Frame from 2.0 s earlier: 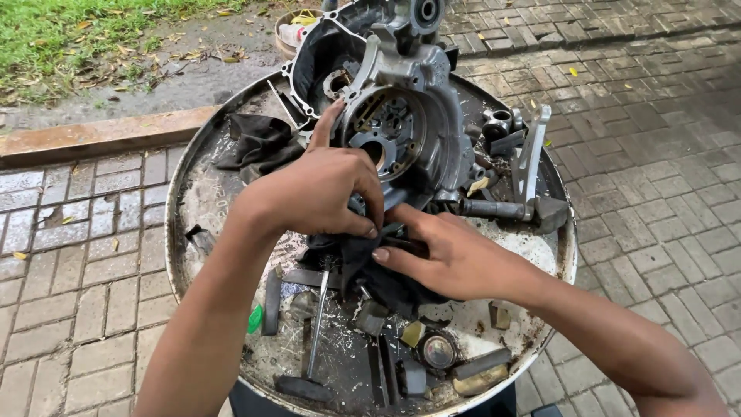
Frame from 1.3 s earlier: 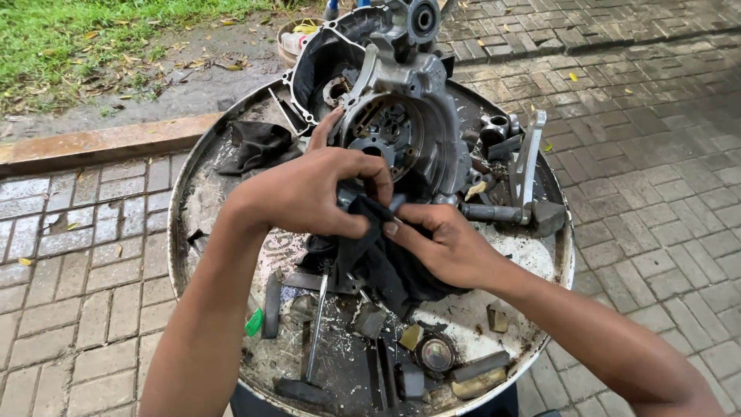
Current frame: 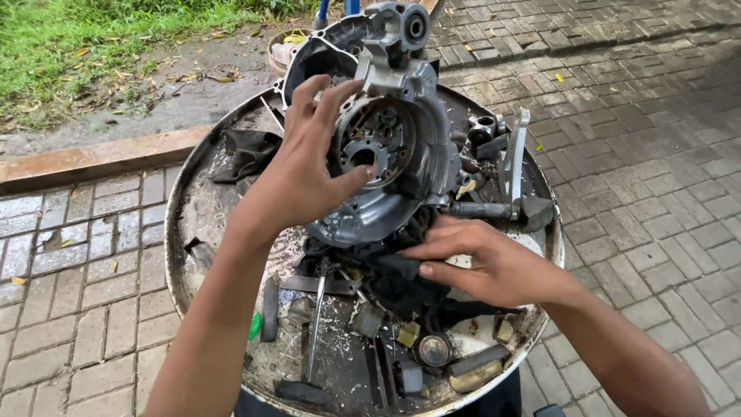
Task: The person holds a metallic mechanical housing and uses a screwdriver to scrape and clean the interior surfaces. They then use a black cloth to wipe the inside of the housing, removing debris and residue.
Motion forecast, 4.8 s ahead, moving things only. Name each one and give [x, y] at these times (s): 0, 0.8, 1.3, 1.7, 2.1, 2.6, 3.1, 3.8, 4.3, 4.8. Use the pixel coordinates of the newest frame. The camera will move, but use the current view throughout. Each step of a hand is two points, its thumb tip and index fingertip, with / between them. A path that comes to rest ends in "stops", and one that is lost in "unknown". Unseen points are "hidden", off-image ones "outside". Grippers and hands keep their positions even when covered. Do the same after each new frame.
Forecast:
black wiping cloth: [411, 284] [399, 295] [412, 286] [412, 289] [410, 290] [398, 291] [417, 292] [408, 282] [419, 286] [419, 286]
black-handled screwdriver: hidden hidden [464, 320] [490, 312] hidden hidden hidden [494, 280] [480, 272] [489, 272]
left hand: [374, 175]/[367, 88] [345, 164]/[339, 96] [347, 148]/[339, 92] [346, 148]/[337, 87] [348, 149]/[341, 91] [383, 242]/[369, 134] [350, 270]/[371, 146] [333, 241]/[372, 145] [352, 259]/[370, 147] [408, 249]/[370, 152]
right hand: [419, 270]/[394, 253] [412, 307]/[387, 295] [408, 264]/[388, 259] [420, 276]/[414, 283] [404, 282]/[398, 270] [401, 307]/[388, 294] [413, 267]/[400, 261] [430, 258]/[412, 248] [482, 301]/[468, 260] [501, 293]/[475, 268]

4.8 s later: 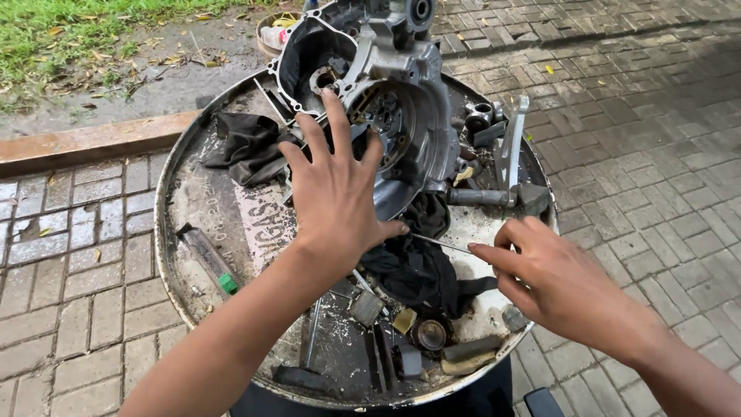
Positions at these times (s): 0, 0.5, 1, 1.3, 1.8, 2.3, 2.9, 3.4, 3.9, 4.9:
black-handled screwdriver: [486, 256] [487, 257] [488, 245] [482, 250] [473, 260] [480, 256] [471, 260] [473, 256] [479, 246] [485, 252]
left hand: [405, 234]/[368, 136] [388, 232]/[368, 138] [386, 232]/[371, 137] [385, 233]/[370, 135] [380, 230]/[370, 141] [381, 228]/[369, 139] [335, 210]/[363, 139] stops
right hand: [498, 277]/[472, 253] [493, 275]/[473, 253] [504, 271]/[488, 248] [498, 272]/[483, 255] [482, 289]/[478, 269] [492, 279]/[482, 259] [482, 275]/[470, 265] [519, 266]/[477, 246] [503, 263]/[483, 243] [497, 271]/[495, 255]

